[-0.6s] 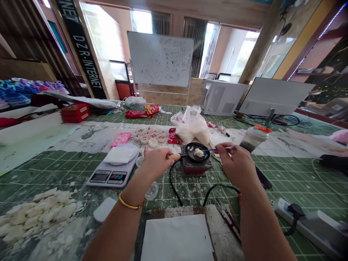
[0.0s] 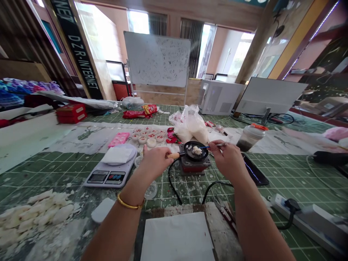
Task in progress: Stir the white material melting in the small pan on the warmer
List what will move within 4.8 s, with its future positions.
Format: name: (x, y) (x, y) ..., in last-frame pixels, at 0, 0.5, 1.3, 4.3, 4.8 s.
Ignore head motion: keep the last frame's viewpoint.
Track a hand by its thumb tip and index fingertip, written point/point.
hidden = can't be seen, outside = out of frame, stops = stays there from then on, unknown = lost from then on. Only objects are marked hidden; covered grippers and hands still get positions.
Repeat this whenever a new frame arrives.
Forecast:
left hand: (172, 158)/(172, 158) (172, 158)/(171, 159) (172, 158)/(172, 159) (157, 223)/(160, 202) (173, 158)/(171, 155)
right hand: (212, 144)/(209, 147) (209, 146)/(207, 148) (208, 148)/(204, 149) (210, 149)/(206, 151) (208, 149)/(205, 153)

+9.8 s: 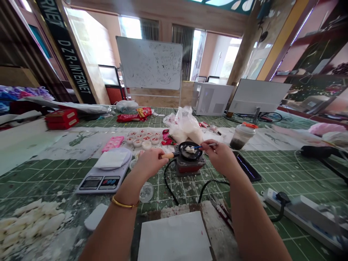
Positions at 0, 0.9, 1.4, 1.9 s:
thin blue stirring tool: (207, 146) (219, 152) (219, 154) (233, 152)
right hand: (204, 144)/(201, 147) (222, 150)/(219, 151) (224, 149)/(222, 152) (235, 152)/(232, 151)

